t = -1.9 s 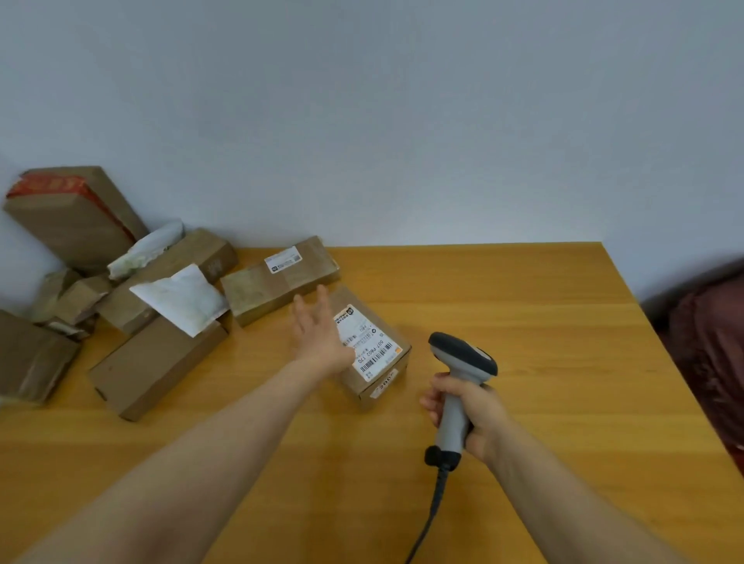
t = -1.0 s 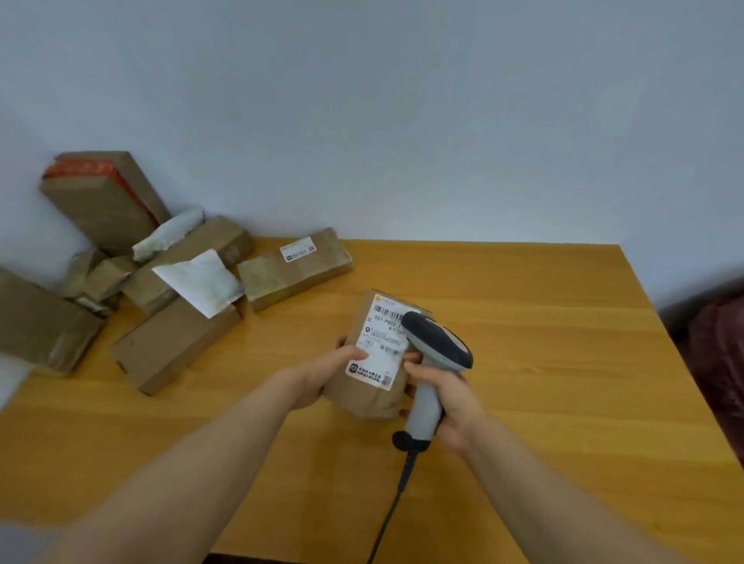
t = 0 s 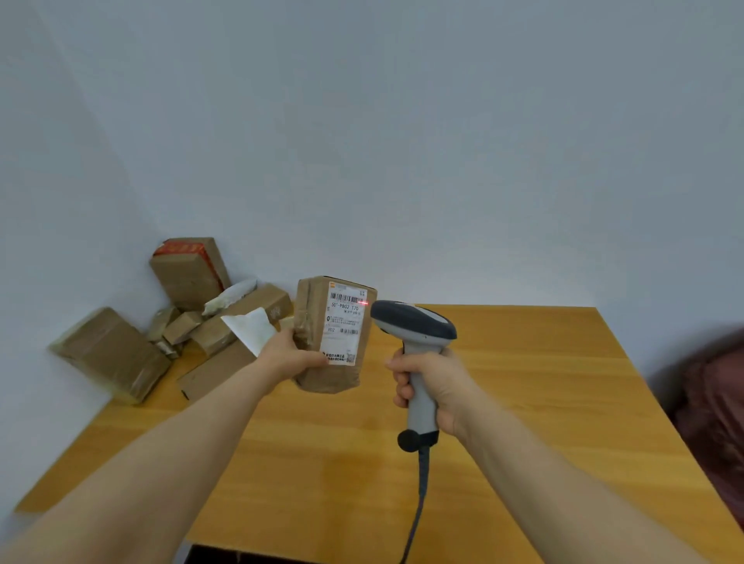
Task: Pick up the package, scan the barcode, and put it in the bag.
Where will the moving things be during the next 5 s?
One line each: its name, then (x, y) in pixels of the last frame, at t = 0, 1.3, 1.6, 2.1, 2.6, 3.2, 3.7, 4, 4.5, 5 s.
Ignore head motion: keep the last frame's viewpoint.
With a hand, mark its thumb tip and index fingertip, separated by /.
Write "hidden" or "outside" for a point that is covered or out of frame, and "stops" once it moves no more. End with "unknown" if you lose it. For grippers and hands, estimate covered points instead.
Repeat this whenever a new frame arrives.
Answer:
gray handheld barcode scanner: (417, 349) (526, 397) (657, 452) outside outside outside outside outside outside outside
larger cardboard box with long shipping label: (334, 333) (433, 339) (555, 364) outside outside outside outside outside outside outside
pink woven sack: (715, 419) (715, 419) (715, 419) (715, 419) (715, 419) outside outside outside outside outside
left hand: (327, 360)/(307, 336) (429, 364)/(419, 355) (544, 390)/(529, 376) outside outside outside/(740, 402) outside outside outside outside
right hand: (382, 367)/(397, 368) (489, 389)/(498, 394) (606, 435)/(619, 442) outside outside outside outside outside outside outside

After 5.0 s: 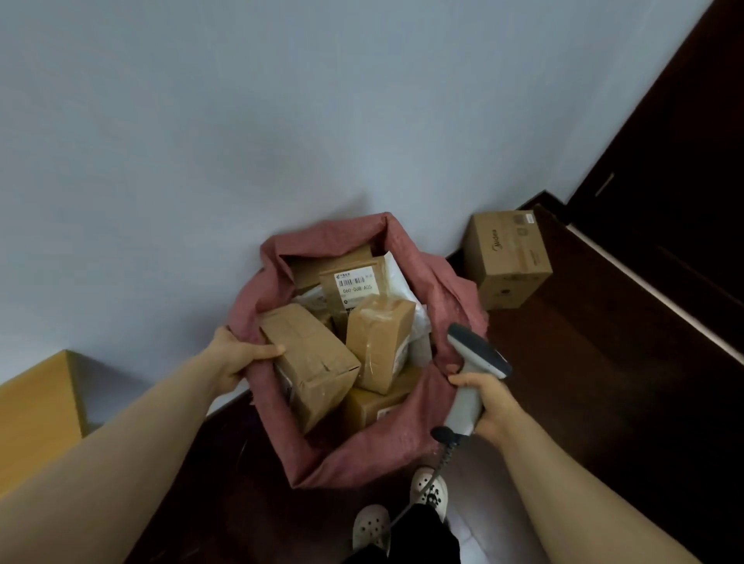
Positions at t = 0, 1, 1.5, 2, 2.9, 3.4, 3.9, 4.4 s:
gray handheld barcode scanner: (474, 370) (474, 285) (488, 286) (484, 217) (476, 233) (503, 223) (445, 207) (461, 214)
pink woven sack: (360, 352) (355, 343) (343, 337) (346, 301) (378, 301) (374, 295) (348, 321) (347, 325)
left hand: (288, 351)/(259, 333) (277, 246)/(281, 252) (229, 258)/(238, 257) (189, 181)/(204, 182) (262, 177)/(266, 166) (252, 176)/(263, 171) (234, 242)/(238, 234) (356, 312)/(360, 322)
right hand: (443, 387)/(443, 375) (442, 290)/(437, 280) (443, 285)/(456, 275) (430, 208)/(454, 204) (432, 229)/(456, 225) (449, 218)/(489, 202) (403, 215)/(433, 193) (414, 226)/(441, 200)

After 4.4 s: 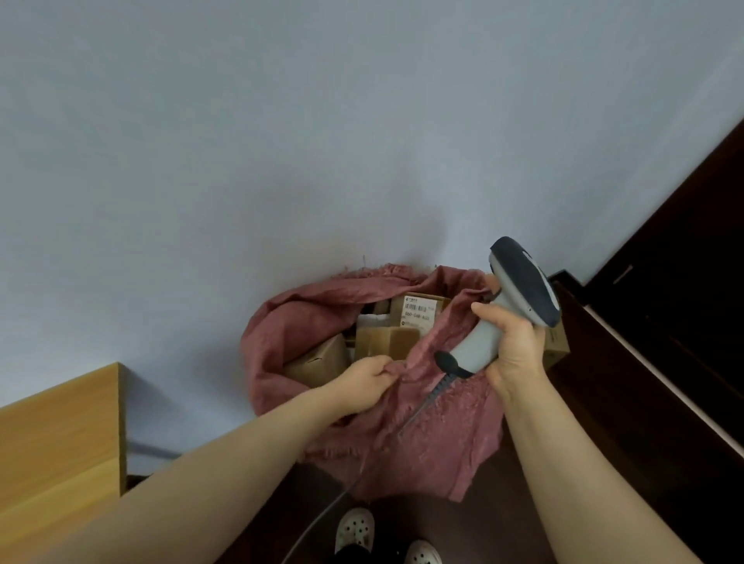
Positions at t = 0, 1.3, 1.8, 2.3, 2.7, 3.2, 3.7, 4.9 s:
gray handheld barcode scanner: (509, 305) (496, 394) (500, 401) (538, 396) (557, 416) (524, 391) (487, 372) (474, 373)
larger cardboard box with long shipping label: (319, 364) (319, 364) (319, 364) (319, 364) (319, 364) (319, 364) (319, 364) (358, 436)
pink woven sack: (378, 378) (417, 365) (400, 356) (415, 366) (425, 372) (406, 380) (385, 362) (394, 381)
left hand: (398, 371)/(400, 381) (381, 298)/(375, 292) (382, 238)/(386, 249) (374, 271)/(343, 277) (466, 328)/(482, 318) (462, 361)/(449, 360) (289, 324)/(289, 313) (364, 378)/(326, 377)
right hand: (467, 307)/(493, 290) (463, 372)/(476, 375) (456, 397)/(470, 399) (506, 382)/(514, 383) (512, 413)/(530, 415) (487, 389)/(500, 395) (455, 362)/(472, 369) (442, 366)/(461, 367)

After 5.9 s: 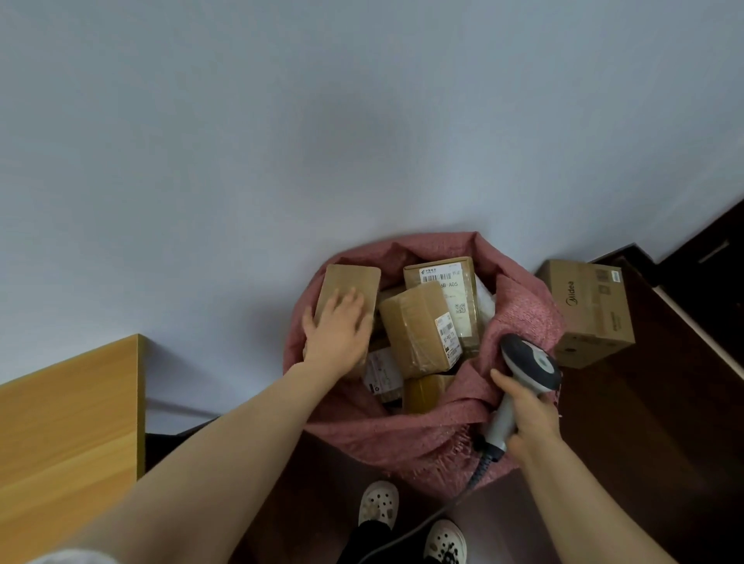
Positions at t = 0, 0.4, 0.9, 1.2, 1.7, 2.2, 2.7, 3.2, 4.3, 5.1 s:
gray handheld barcode scanner: (523, 379) (520, 377) (511, 370) (513, 372) (534, 392) (569, 447) outside outside outside outside
left hand: (369, 317)/(358, 285) (348, 298)/(322, 323) (345, 269)/(331, 262) (362, 318)/(352, 266) (359, 320)/(338, 279) (310, 344)/(284, 290) outside/(159, 513) outside outside outside
right hand: (484, 373)/(502, 369) (481, 371)/(500, 368) (475, 370)/(495, 362) (476, 373)/(495, 369) (493, 386)/(514, 384) (522, 433)/(530, 431) outside outside outside outside

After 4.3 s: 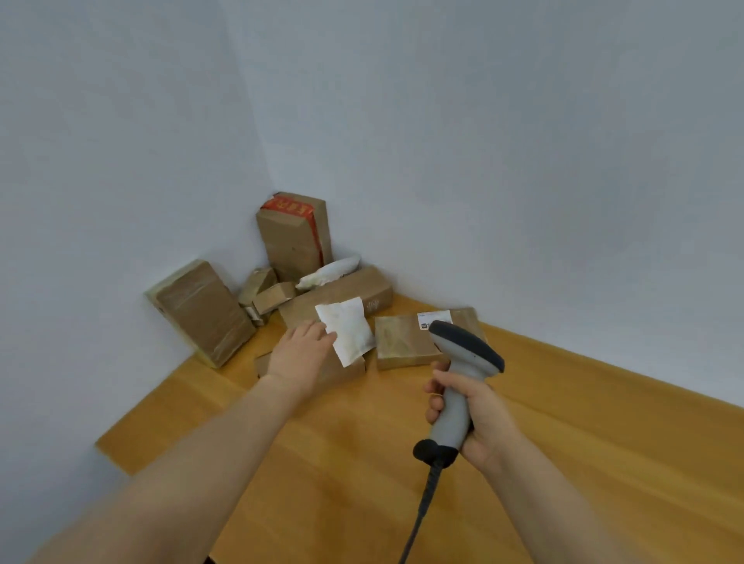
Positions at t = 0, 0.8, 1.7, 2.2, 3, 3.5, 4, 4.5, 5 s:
gray handheld barcode scanner: (463, 372) (423, 378) (462, 416) (468, 418) (597, 499) hidden hidden hidden hidden
flat white mailer envelope: (346, 329) (362, 300) (388, 280) (395, 281) (461, 318) outside outside outside outside
left hand: (314, 357)/(337, 321) (331, 307)/(337, 302) (367, 329)/(364, 313) (373, 332)/(370, 314) (438, 362)/(439, 344) outside outside outside unknown
right hand: (426, 378)/(428, 372) (381, 390)/(385, 373) (401, 429)/(415, 431) (406, 427)/(419, 433) (525, 472)/(533, 477) unknown

